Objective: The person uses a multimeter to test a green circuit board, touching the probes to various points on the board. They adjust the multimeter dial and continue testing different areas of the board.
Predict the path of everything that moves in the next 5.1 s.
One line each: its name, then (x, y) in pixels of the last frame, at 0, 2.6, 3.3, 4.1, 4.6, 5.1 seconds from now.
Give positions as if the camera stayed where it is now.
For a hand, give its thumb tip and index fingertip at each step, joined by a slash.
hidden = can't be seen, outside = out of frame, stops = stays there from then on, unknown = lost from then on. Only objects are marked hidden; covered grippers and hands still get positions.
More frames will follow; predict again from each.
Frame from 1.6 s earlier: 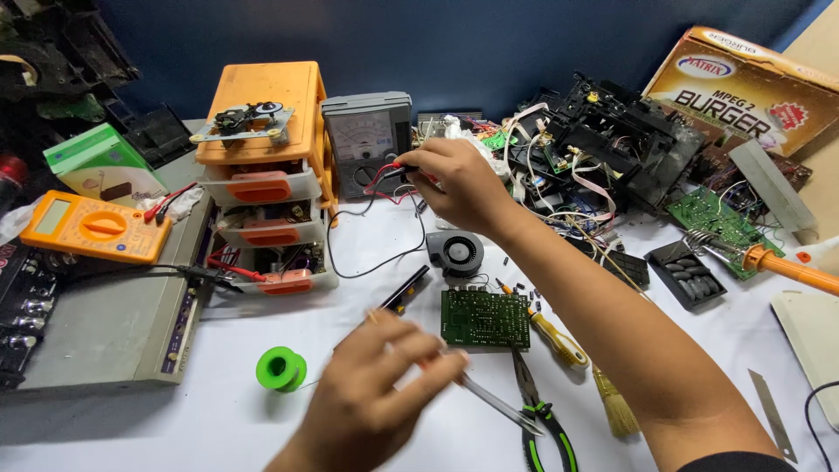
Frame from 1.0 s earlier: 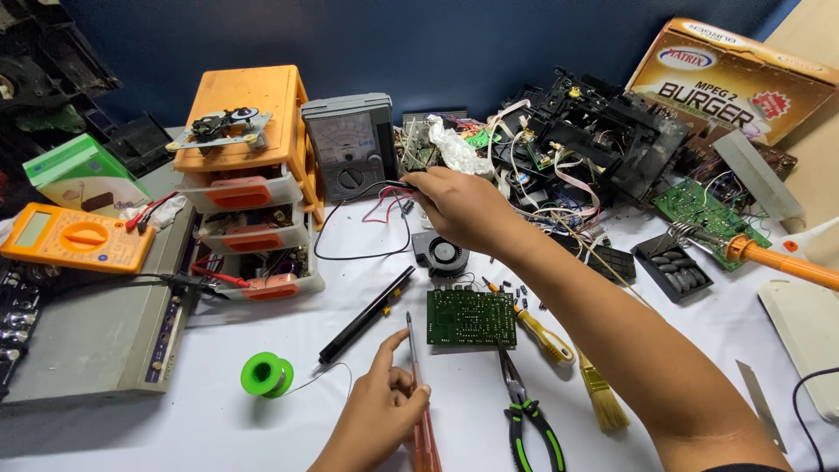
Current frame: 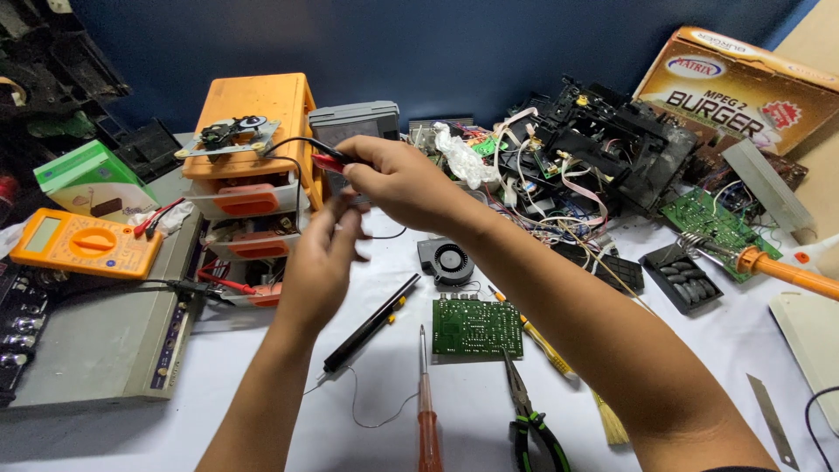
red multimeter probe: (330, 163) (391, 220) (401, 214) (353, 183) (344, 180) (263, 181)
black multimeter probe: (334, 153) hidden (387, 161) (325, 147) (374, 181) (480, 116)
left hand: (356, 211)/(360, 196) (390, 233)/(394, 225) (399, 221)/(400, 209) (353, 166)/(365, 163) (338, 158)/(355, 154) (254, 169)/(266, 170)
right hand: (352, 171)/(327, 166) outside (388, 183)/(376, 173) (355, 203)/(361, 178) (403, 182)/(383, 173) (539, 1)/(521, 7)

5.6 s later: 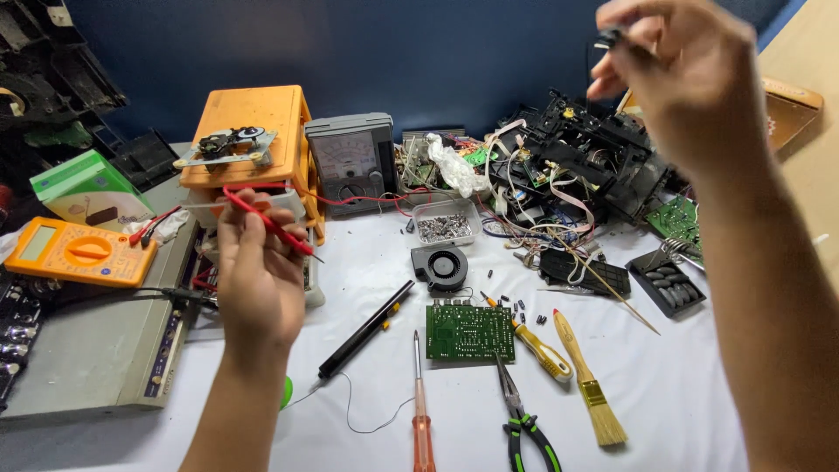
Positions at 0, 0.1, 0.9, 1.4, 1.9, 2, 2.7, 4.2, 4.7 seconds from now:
red multimeter probe: (282, 233) (282, 244) (404, 310) (399, 316) (390, 316) (390, 315) (407, 329) (407, 321) (445, 356)
black multimeter probe: (611, 39) (635, 130) (530, 304) (516, 307) (527, 314) (532, 312) (553, 342) (460, 306) hidden
green circuit board: (469, 333) (469, 333) (469, 333) (464, 333) (455, 332) (455, 333) (460, 333) (445, 348) (445, 348)
yellow-handled screwdriver: (530, 341) (530, 341) (530, 341) (530, 341) (539, 354) (544, 359) (557, 391) (546, 422) (546, 422)
left hand: (250, 218)/(248, 199) (259, 238)/(255, 218) (427, 336)/(411, 321) (420, 343)/(408, 331) (405, 342)/(398, 332) (406, 345)/(399, 332) (425, 384)/(410, 331) (414, 289)/(438, 289) (447, 327)/(473, 305)
right hand: (610, 32)/(612, 34) (634, 99)/(610, 81) (514, 313)/(508, 302) (503, 316)/(498, 297) (522, 337)/(519, 308) (526, 333)/(525, 307) (549, 363)/(538, 333) (461, 320)/(447, 303) (455, 352)/(453, 368)

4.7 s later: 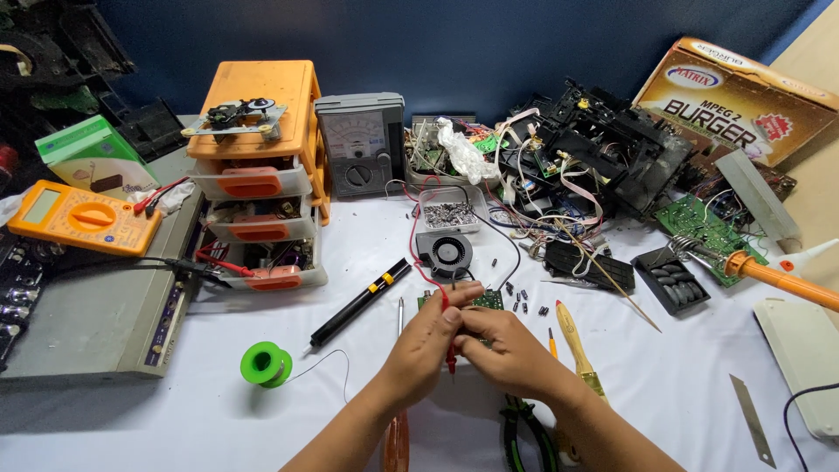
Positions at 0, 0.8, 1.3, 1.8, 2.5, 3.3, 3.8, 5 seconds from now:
red multimeter probe: (448, 338) (513, 271) (425, 372) (422, 305) (408, 309) (464, 287) (553, 257) (449, 303)
black multimeter probe: hidden hidden hidden (474, 170) (415, 310) (437, 304) (213, 132) (394, 291)
left hand: (453, 309)/(480, 289) (424, 303)/(452, 289) (412, 301)/(446, 266) (438, 298)/(426, 286) (446, 323)/(425, 255) (461, 305)/(463, 284) (267, 108)/(285, 112) (434, 284)/(437, 289)
right hand: (459, 336)/(456, 352) (508, 278)/(495, 249) (429, 316)/(440, 323) (486, 189)/(475, 163) (403, 296)/(413, 307) (453, 312)/(448, 305) (557, 267)/(543, 264) (456, 321)/(445, 308)

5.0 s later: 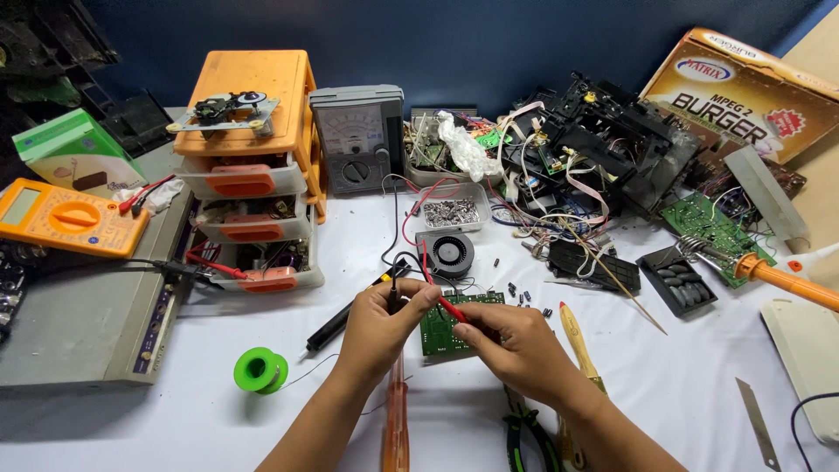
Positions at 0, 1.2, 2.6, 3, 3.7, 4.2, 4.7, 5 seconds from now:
red multimeter probe: (451, 309) (530, 259) (532, 268) (589, 240) (573, 243) stops
black multimeter probe: (393, 296) (363, 260) (344, 255) (248, 247) (370, 263) (215, 260) (238, 301) (248, 278)
left hand: (436, 290)/(438, 295) (358, 264)/(369, 247) (351, 266)/(347, 249) (256, 250)/(248, 238) (368, 264)/(368, 251) (221, 249)/(215, 240) (243, 308)/(259, 293) (257, 287)/(272, 294)
right hand: (458, 329)/(446, 315) (521, 271)/(522, 255) (526, 279)/(527, 262) (585, 246)/(588, 229) (565, 245)/(568, 231) (564, 245)/(566, 232) stops

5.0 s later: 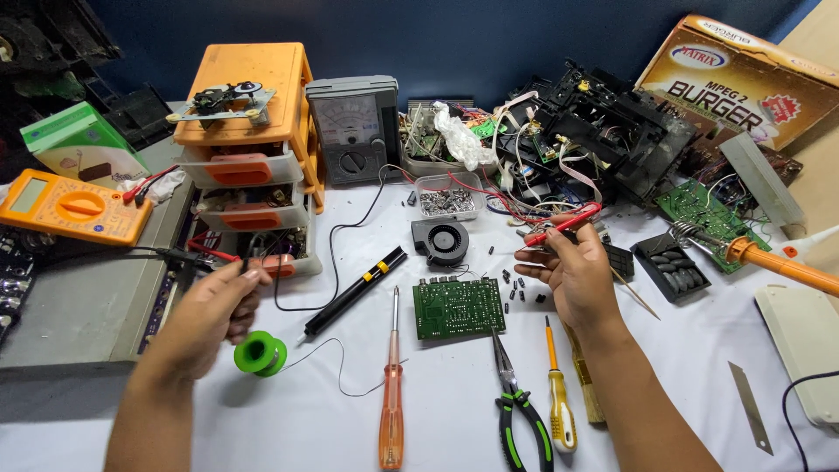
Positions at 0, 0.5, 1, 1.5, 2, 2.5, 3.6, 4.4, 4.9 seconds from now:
red multimeter probe: (561, 227) (538, 237) (531, 245) (536, 247) (529, 250) (531, 249) (502, 266) (515, 349) (541, 358)
black multimeter probe: (245, 265) (360, 260) (394, 271) stops
wooden paintbrush: (582, 370) (582, 370) (582, 370) (582, 370) (582, 370) (582, 370) (582, 370) (582, 370) (569, 350)
left hand: (255, 274)/(269, 281) (358, 255)/(355, 243) (404, 277)/(412, 265) (413, 285)/(419, 266) (413, 286)/(419, 266) (409, 281)/(416, 261) (410, 281)/(416, 266) stops
right hand: (550, 233)/(552, 221) (527, 244)/(530, 230) (517, 254)/(519, 243) (520, 256)/(521, 245) (513, 259)/(515, 247) (513, 258)/(515, 244) (484, 273)/(487, 263) (512, 376)/(514, 317) (563, 354)/(570, 319)

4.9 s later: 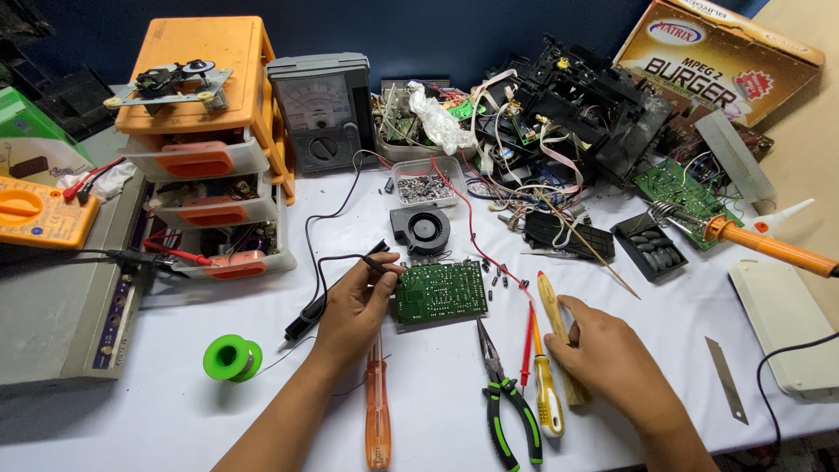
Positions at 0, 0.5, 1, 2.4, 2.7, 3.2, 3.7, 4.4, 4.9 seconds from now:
red multimeter probe: (527, 349) (527, 349) (527, 349) (498, 220) (482, 237) (465, 259) (462, 263) (460, 267) (464, 269)
wooden paintbrush: (562, 341) (605, 330) (567, 324) stops
right hand: (551, 339)/(555, 303) (606, 340)/(591, 320) (586, 354)/(577, 336) (511, 223)/(503, 214) (478, 244)/(476, 232) (453, 271)/(449, 261) (451, 274)/(446, 263) (448, 279)/(444, 269) (446, 282)/(441, 274)

